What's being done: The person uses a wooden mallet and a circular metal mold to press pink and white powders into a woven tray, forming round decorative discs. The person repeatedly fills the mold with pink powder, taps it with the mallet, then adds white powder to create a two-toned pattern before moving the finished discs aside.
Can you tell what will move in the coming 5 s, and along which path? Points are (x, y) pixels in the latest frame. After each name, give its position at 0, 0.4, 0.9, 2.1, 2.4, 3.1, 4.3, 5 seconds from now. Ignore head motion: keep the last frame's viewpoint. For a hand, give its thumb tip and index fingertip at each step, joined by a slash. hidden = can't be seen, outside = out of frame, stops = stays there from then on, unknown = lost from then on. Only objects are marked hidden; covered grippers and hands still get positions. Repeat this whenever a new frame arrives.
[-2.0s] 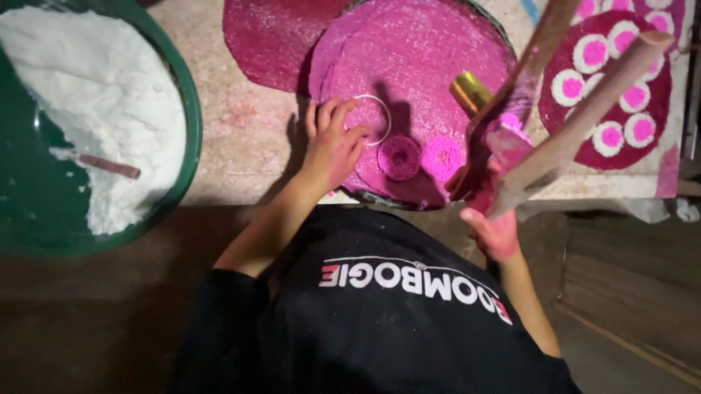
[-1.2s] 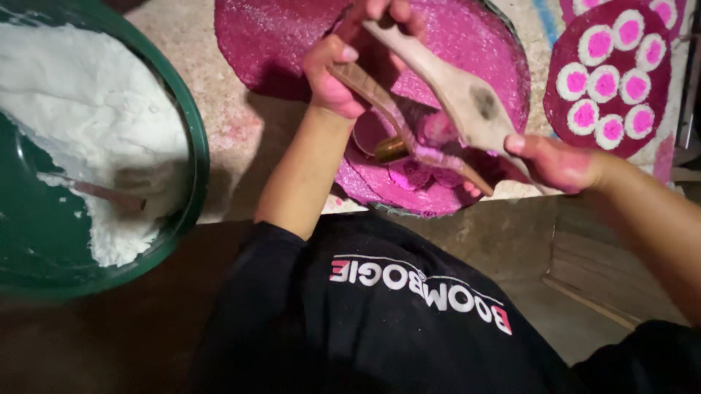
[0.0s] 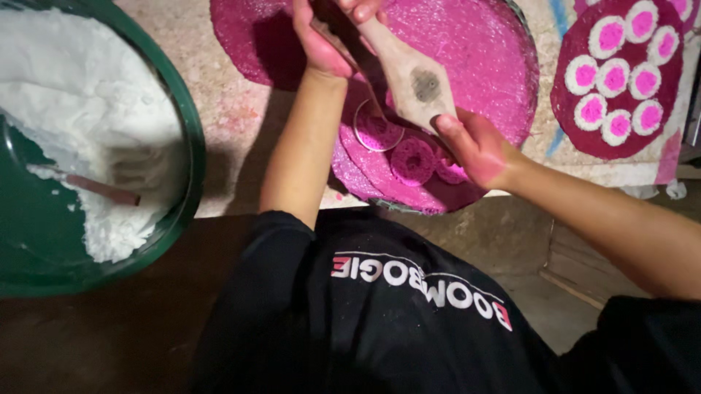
wooden press mold with brass cylinder: (388, 107) (408, 109) (543, 127) (551, 123) (490, 122) (379, 104) (391, 61) (546, 107)
wooden press plunger: (421, 85) (458, 104) (603, 143) (605, 147) (541, 130) (404, 72) (423, 37) (586, 123)
thin white ring: (379, 125) (379, 125) (394, 110) (384, 83) (384, 104) (384, 104) (384, 104) (375, 71)
left hand: outside/(339, 7) (351, 24)/(381, 26) (393, 145)/(398, 51) (374, 115)/(377, 112) (398, 109)/(382, 57) outside/(300, 9) outside (377, 111)/(378, 20)
right hand: (441, 116)/(432, 133) (495, 132)/(472, 153) (610, 197)/(526, 166) (609, 195)/(529, 168) (554, 177)/(494, 150) (434, 96)/(440, 131) (448, 66)/(448, 72) (584, 173)/(530, 144)

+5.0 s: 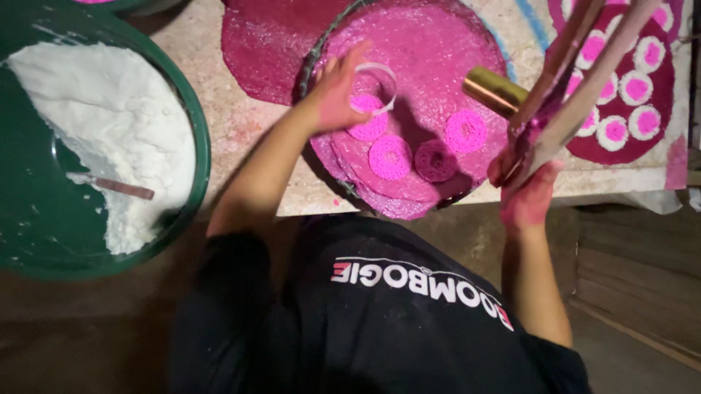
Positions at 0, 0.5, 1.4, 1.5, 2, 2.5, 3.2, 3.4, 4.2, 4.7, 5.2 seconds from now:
wooden press mold with brass cylinder: (526, 109) (370, 141) outside outside outside outside outside outside outside outside outside
wooden press plunger: (565, 123) (465, 189) (170, 197) (81, 131) outside outside outside outside outside outside outside
thin white ring: (371, 89) (337, 34) stops
left hand: (369, 123)/(365, 41) (432, 177)/(443, 154) outside/(6, 204) outside outside outside outside outside outside outside outside
right hand: (566, 170)/(515, 147) (479, 227)/(496, 186) (201, 162)/(189, 138) (92, 45)/(61, 51) outside outside outside outside outside outside outside

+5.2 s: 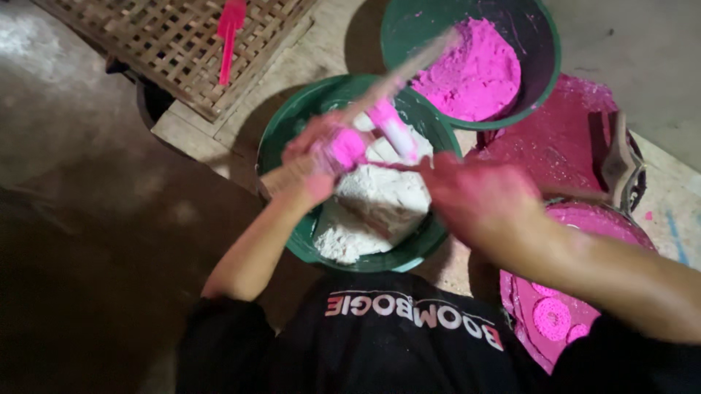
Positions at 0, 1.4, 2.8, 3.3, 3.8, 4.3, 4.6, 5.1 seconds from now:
wooden press mold with brass cylinder: (340, 151) (394, 174) outside outside outside outside (625, 377) (617, 334)
wooden press plunger: (378, 101) (471, 125) outside outside outside outside (692, 383) (676, 330)
thin white ring: (570, 244) (570, 244) (570, 244) (570, 244) (570, 244) (578, 305) (598, 319) (598, 319)
round woven tray with pink liner: (578, 285) (578, 285) (571, 281) (557, 281) (614, 298) (621, 305) stops
left hand: (347, 139)/(334, 104) (399, 207)/(428, 185) (545, 223)/(544, 192) (497, 268)/(485, 251) (560, 332)/(563, 277) (588, 331)/(586, 265) (623, 283)/(675, 281) (589, 242)/(612, 248)
right hand: (455, 201)/(434, 173) (490, 116)/(513, 49) outside/(663, 374) outside outside outside outside outside/(646, 382)

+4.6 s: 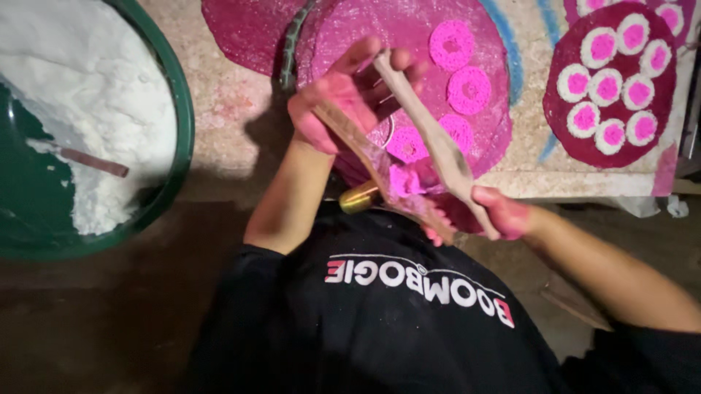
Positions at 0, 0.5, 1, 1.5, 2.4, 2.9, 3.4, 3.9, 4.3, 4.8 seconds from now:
wooden press mold with brass cylinder: (386, 186) (388, 135) (376, 129) (373, 98) (536, 108) (584, 142) (569, 144) (561, 136) (556, 134) (545, 145)
wooden press plunger: (447, 159) (441, 98) (405, 101) (410, 85) (595, 142) (624, 191) (619, 184) (604, 182) (605, 180) (589, 180)
thin white ring: (375, 126) (375, 126) (375, 126) (375, 126) (383, 115) (380, 118) (379, 118) (383, 117) (398, 99) (425, 95)
left hand: (320, 77)/(378, 38) (307, 28)/(335, 20) (280, 15)/(305, 21) outside/(334, 2) (404, 121)/(392, 94) (392, 104)/(391, 102) (372, 113)/(387, 106) (378, 150)/(382, 80) (397, 137)/(398, 62) (436, 94)/(432, 43)
right hand: (478, 186)/(422, 202) (479, 119)/(451, 162) (441, 125)/(431, 143) (434, 113)/(433, 132) (611, 185)/(540, 146) (623, 231)/(561, 181) (611, 232)/(553, 177) (600, 227)/(540, 175) (599, 226)/(541, 176) (583, 230)/(529, 188)

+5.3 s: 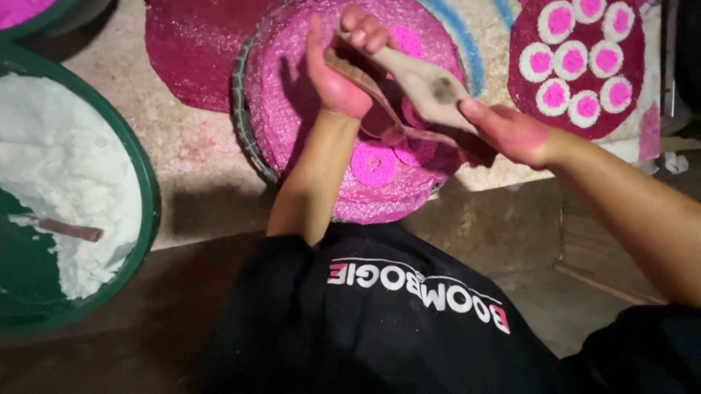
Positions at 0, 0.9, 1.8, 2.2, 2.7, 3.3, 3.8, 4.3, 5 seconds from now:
wooden press mold with brass cylinder: (396, 123) (374, 87) (390, 74) (455, 66) (509, 117) (316, 285) outside outside outside
wooden press plunger: (436, 90) (401, 69) (424, 63) (484, 76) (536, 126) (362, 317) (68, 357) outside outside
thin white ring: (381, 115) (381, 115) (381, 115) (371, 106) (346, 74) (273, 35) stops
left hand: (308, 15)/(345, 29) outside/(318, 10) (352, 42)/(375, 68) (366, 120)/(352, 42) (357, 116)/(325, 12) (348, 283)/(366, 259) outside outside outside
right hand: (465, 104)/(460, 149) (425, 84)/(425, 88) (449, 83)/(449, 102) (496, 106)/(467, 119) (534, 172)/(490, 155) (378, 264)/(381, 233) (72, 345)/(127, 285) outside outside

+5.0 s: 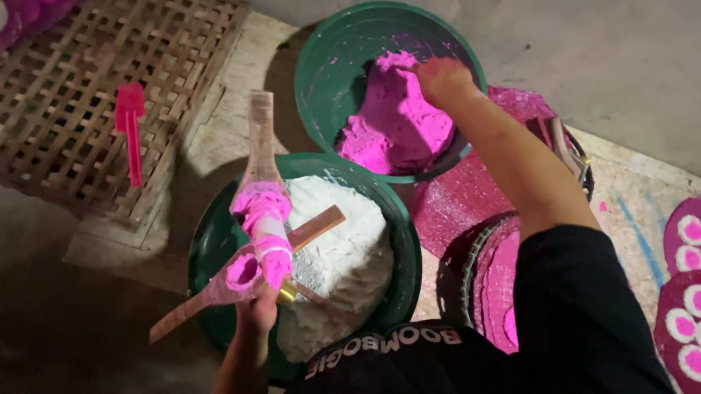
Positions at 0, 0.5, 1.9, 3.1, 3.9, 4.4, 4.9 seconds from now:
wooden press mold with brass cylinder: (243, 274) (243, 267) (312, 232) (303, 217) (304, 249) (280, 245) (349, 287)
wooden press plunger: (263, 202) (260, 198) (352, 179) (365, 162) (363, 188) (330, 189) (433, 224)
wooden-handled spatula coated in pink dough: (418, 70) (408, 112) (481, 268) (479, 232) (449, 209) (424, 202) hidden
left hand: (279, 275)/(270, 258) (277, 267)/(273, 250) (337, 238)/(334, 222) (326, 243)/(326, 224) (326, 277)/(334, 255) (294, 269)/(302, 239) (358, 321)/(385, 311)
right hand: (426, 78)/(416, 73) (420, 118)/(397, 111) (512, 323)/(483, 288) (510, 277)/(494, 246) (474, 247)/(461, 215) (441, 237)/(430, 210) (497, 238)/(462, 117)

